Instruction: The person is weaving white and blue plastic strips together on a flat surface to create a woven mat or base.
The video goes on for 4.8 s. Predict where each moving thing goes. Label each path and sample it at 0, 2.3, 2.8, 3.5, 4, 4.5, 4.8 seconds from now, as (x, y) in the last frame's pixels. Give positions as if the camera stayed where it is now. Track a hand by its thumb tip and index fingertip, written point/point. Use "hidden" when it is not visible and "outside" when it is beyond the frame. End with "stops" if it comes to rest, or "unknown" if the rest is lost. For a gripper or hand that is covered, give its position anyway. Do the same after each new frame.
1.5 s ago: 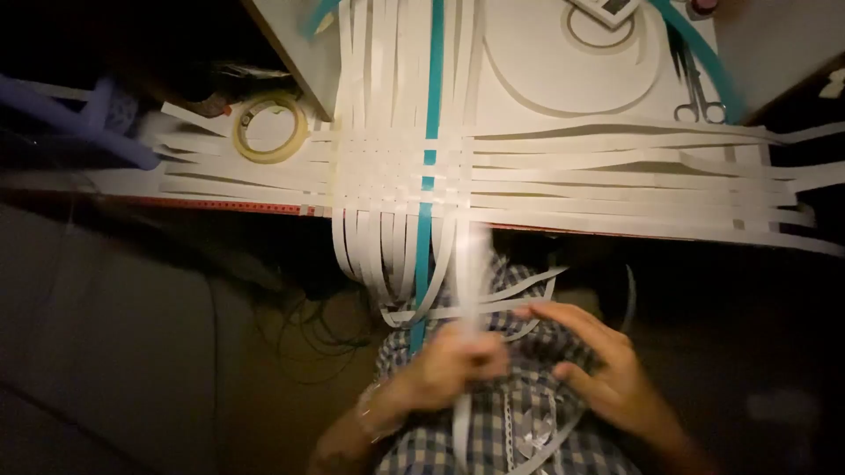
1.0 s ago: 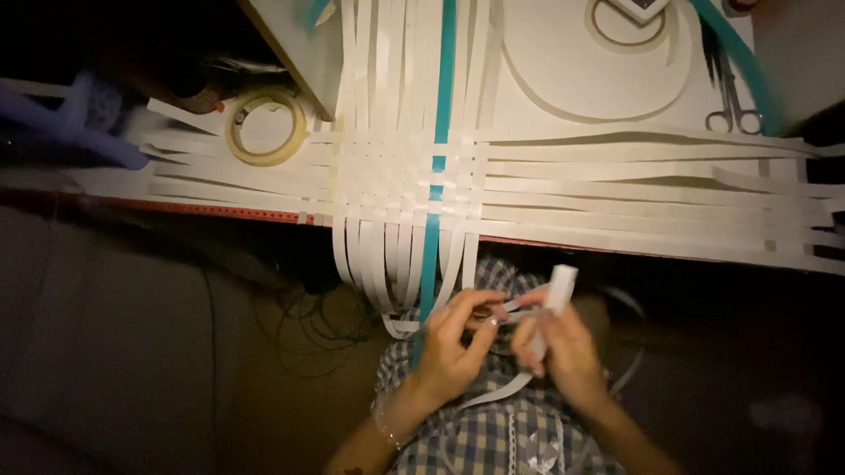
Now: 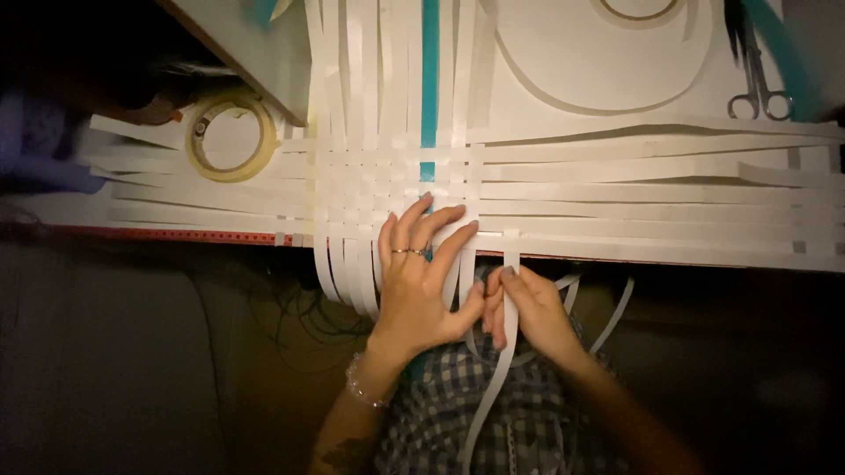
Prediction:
white plastic weaving strip: (504, 359) hidden hidden (493, 325) (563, 336) (545, 319) (542, 322)

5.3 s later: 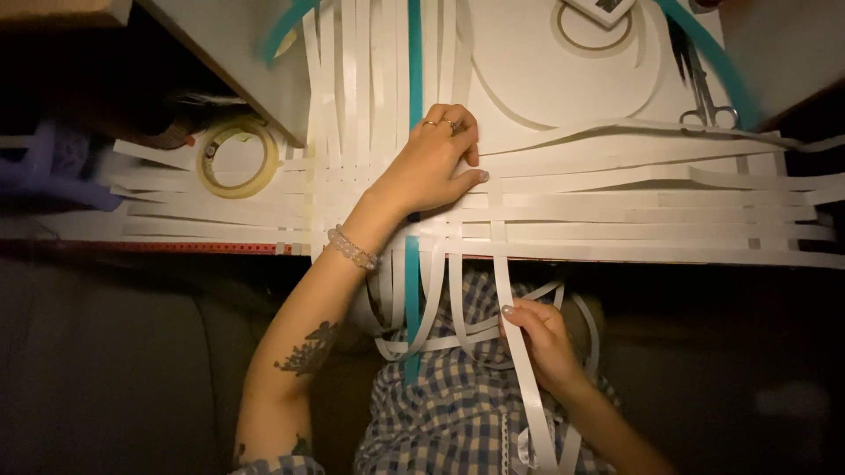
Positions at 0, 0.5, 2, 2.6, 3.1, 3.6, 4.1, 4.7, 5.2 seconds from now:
white plastic weaving strip: (516, 343) (517, 343) (510, 310) (511, 309) (513, 309) (512, 299) (501, 294) (506, 272) (510, 275)
left hand: (483, 177)/(471, 165) (479, 195)/(474, 176) (479, 172)/(504, 179) (468, 169)/(484, 176) (460, 151)/(476, 158) (467, 130)/(483, 136) (500, 119)/(503, 138) (455, 54)/(456, 22) (473, 51)/outside
right hand: (507, 309)/(508, 332) (513, 333)/(518, 355) (508, 282)/(500, 294) (508, 281)/(500, 297) (504, 285)/(498, 310) (505, 258)/(497, 286) (501, 245)/(486, 276) (515, 322)/(501, 321) (521, 317)/(496, 324)

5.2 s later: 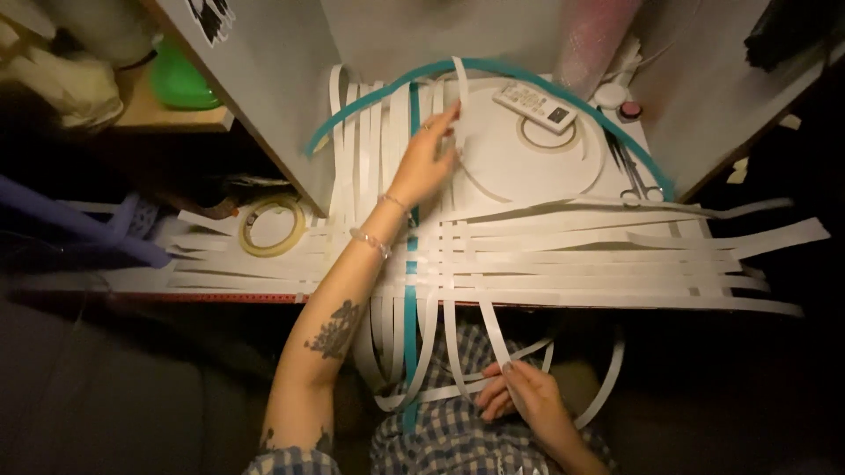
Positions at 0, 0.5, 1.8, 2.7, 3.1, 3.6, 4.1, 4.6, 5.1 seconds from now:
white plastic weaving strip: (494, 330) (470, 335) (575, 400) (621, 411) (600, 390) (559, 369) (570, 375) (585, 378) (560, 365)
left hand: (455, 153)/(458, 101) (424, 274)/(430, 247) (521, 372)/(543, 347) (523, 373)/(526, 360) (509, 290)/(505, 280) (529, 299)/(534, 274) (530, 303)/(534, 272) (511, 264)/(517, 256) (520, 259)/(524, 255)
right hand: (505, 368)/(484, 377) (470, 339)/(452, 354) outside (613, 360)/(614, 328) (587, 344)/(583, 317) (563, 339)/(564, 332) (569, 341)/(567, 337) (577, 331)/(571, 342) (556, 328)/(553, 337)

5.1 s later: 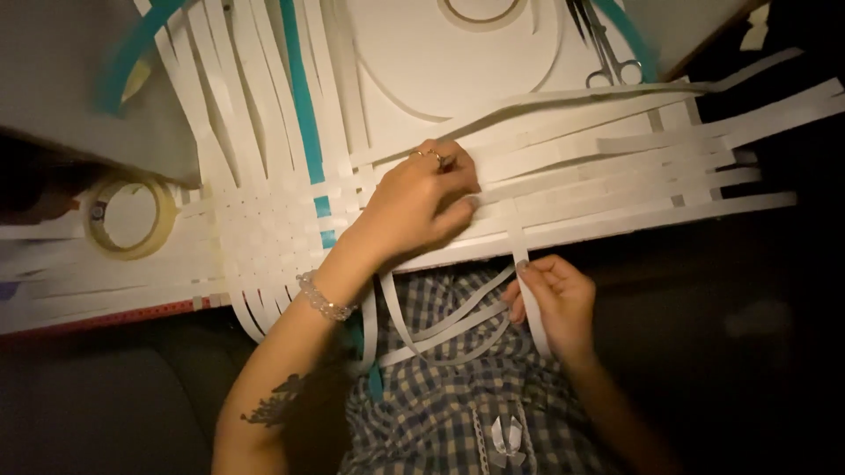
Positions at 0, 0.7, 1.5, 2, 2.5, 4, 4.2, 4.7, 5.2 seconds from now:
white plastic weaving strip: (531, 306) (517, 282) (506, 290) (494, 290) (494, 288) (419, 294) (424, 282) (430, 271) (438, 245)
left hand: (468, 201)/(473, 193) (462, 189)/(495, 171) (445, 175)/(465, 149) (429, 151)/(456, 147) (467, 158)/(479, 130) (434, 363)/(428, 328) (455, 345)/(460, 334) (469, 349)/(455, 335) (474, 346)/(467, 359)
right hand: (523, 266)/(520, 275) (512, 265)/(507, 285) (506, 247)/(478, 302) (495, 237)/(465, 285) (498, 231)/(469, 276) (407, 273)/(406, 302) (419, 268)/(446, 296) (378, 100)/(398, 99) outside

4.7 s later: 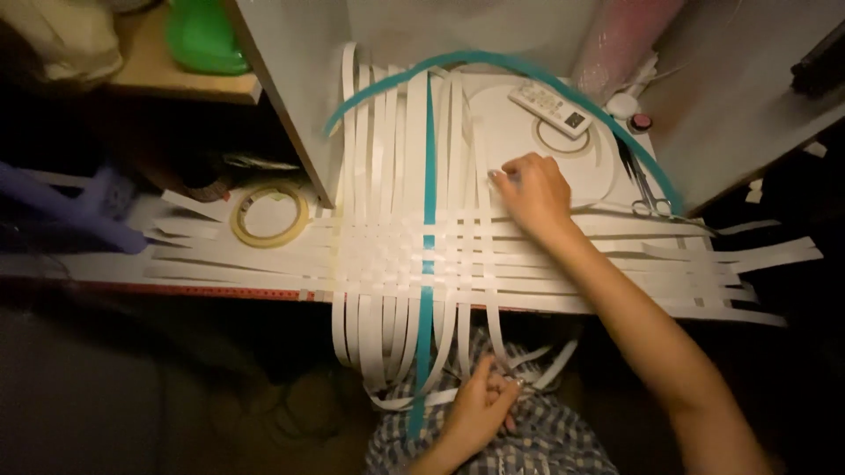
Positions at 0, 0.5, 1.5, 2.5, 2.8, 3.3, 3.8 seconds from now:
white plastic weaving strip: (492, 310) (503, 293) (497, 319) (468, 322) (474, 323) stops
left hand: (518, 384)/(503, 372) (526, 378)/(519, 388) (507, 364)/(509, 359) (467, 355)/(472, 352) (478, 360)/(478, 362) (474, 338)/(482, 351) (472, 345)/(467, 350)
right hand: (493, 172)/(500, 177) (477, 114)/(480, 110) (499, 285)/(493, 223) (470, 288)/(475, 225) (472, 289)/(476, 226) (477, 302)/(472, 227) (474, 302)/(479, 220)

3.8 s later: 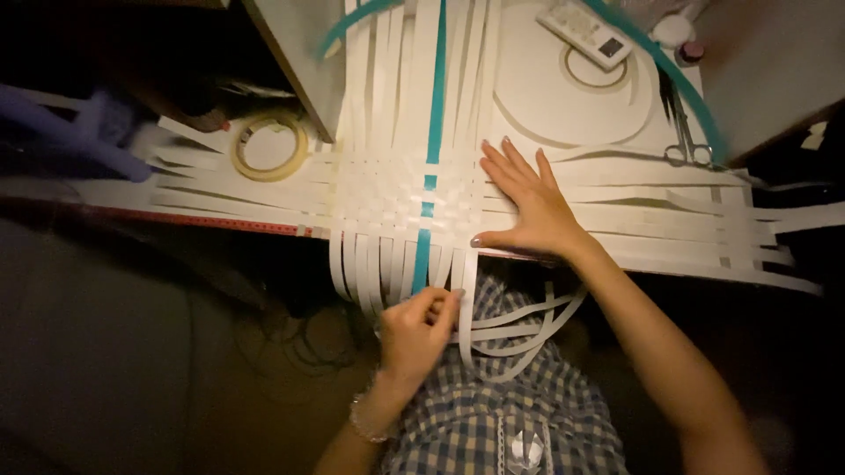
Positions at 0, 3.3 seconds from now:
left hand: (461, 292)/(455, 297) (443, 407)/(483, 376)

